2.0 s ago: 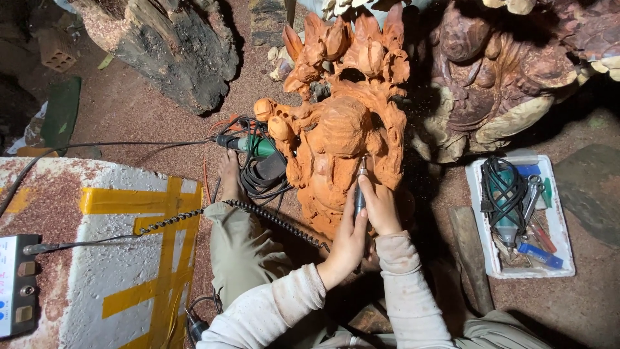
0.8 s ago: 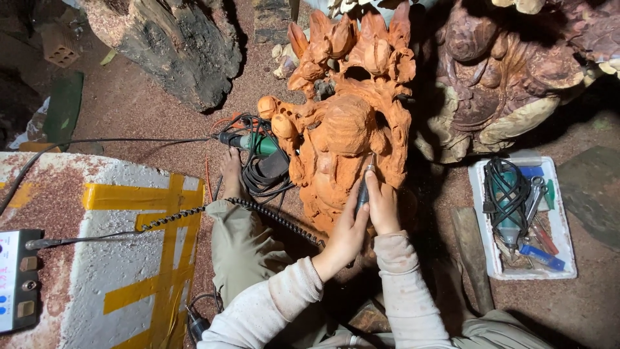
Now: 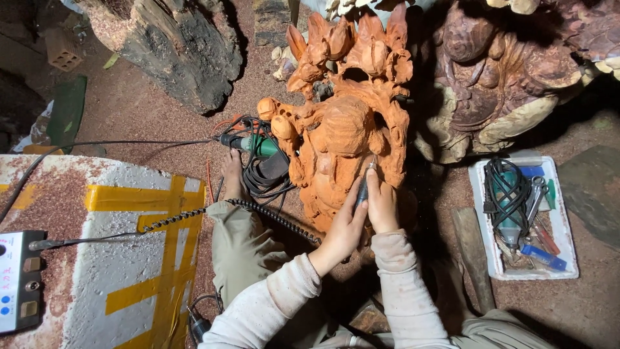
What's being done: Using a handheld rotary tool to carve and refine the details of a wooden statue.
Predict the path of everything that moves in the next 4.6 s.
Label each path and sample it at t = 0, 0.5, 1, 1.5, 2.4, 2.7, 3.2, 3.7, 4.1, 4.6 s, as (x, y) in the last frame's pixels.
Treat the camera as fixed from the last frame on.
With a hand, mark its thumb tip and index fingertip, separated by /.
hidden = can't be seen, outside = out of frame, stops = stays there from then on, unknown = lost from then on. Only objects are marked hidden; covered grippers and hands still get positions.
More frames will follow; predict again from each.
left hand: (366, 201)/(362, 173) (365, 202)/(360, 174) (361, 206)/(353, 178) (362, 205)/(354, 177) (366, 201)/(360, 174) (364, 202)/(359, 177) (363, 208)/(355, 184) (365, 206)/(357, 180) (363, 204)/(354, 176) (365, 210)/(355, 185)

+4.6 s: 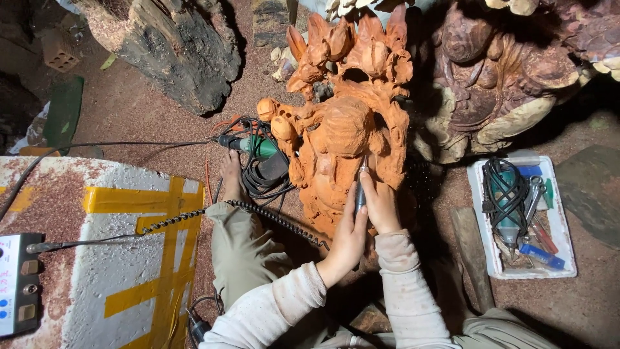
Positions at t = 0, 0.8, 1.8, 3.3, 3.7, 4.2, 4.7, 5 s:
left hand: (365, 209)/(354, 185) (365, 201)/(358, 175) (362, 204)/(355, 178) (368, 200)/(362, 172) (364, 201)/(357, 174) (362, 211)/(353, 185) (366, 202)/(360, 175) (362, 208)/(353, 182)

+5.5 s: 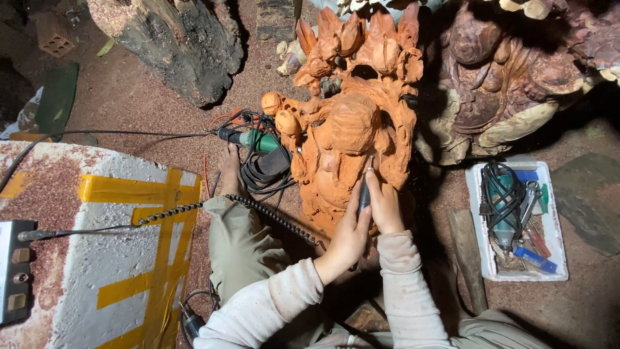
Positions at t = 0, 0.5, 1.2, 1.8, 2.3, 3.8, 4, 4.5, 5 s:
pen-style rotary carving tool: (365, 194) (366, 196) (378, 194) (314, 182) (317, 173) (318, 175) (320, 175) (318, 173) (313, 175)
left hand: (368, 207)/(359, 179) (369, 210)/(359, 182) (373, 209)/(370, 184) (307, 198)/(307, 174) (307, 188)/(310, 166) (315, 190)/(314, 164) stops
right hand: (366, 173)/(362, 199) (364, 175)/(360, 200) (386, 172)/(380, 197) (329, 178)/(321, 185) (325, 170)/(322, 167) (321, 173)/(319, 173) (323, 173)/(321, 171) (321, 169)/(317, 171) (311, 170)/(308, 173)

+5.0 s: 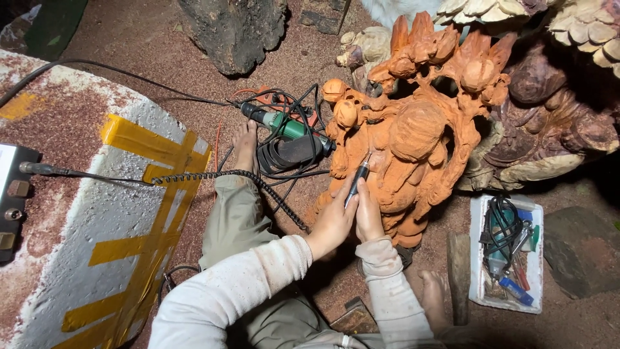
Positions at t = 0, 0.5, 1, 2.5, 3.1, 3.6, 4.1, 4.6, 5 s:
pen-style rotary carving tool: (356, 183) (356, 185) (359, 185) (361, 181) (365, 192) (410, 210) (406, 209) (402, 210) (406, 214)
left hand: (360, 198)/(359, 172) (361, 199)/(360, 173) (360, 199)/(359, 175) (360, 198)/(361, 172) (370, 210)/(366, 182) (414, 228)/(410, 201) (411, 230)/(404, 205) stops
right hand: (356, 177)/(347, 179) (356, 178)/(348, 180) (357, 178)/(348, 180) (359, 177)/(349, 182) (367, 186)/(355, 196) (414, 194)/(404, 209) (406, 196)/(396, 213) (400, 199)/(390, 217) (409, 194)/(398, 209)

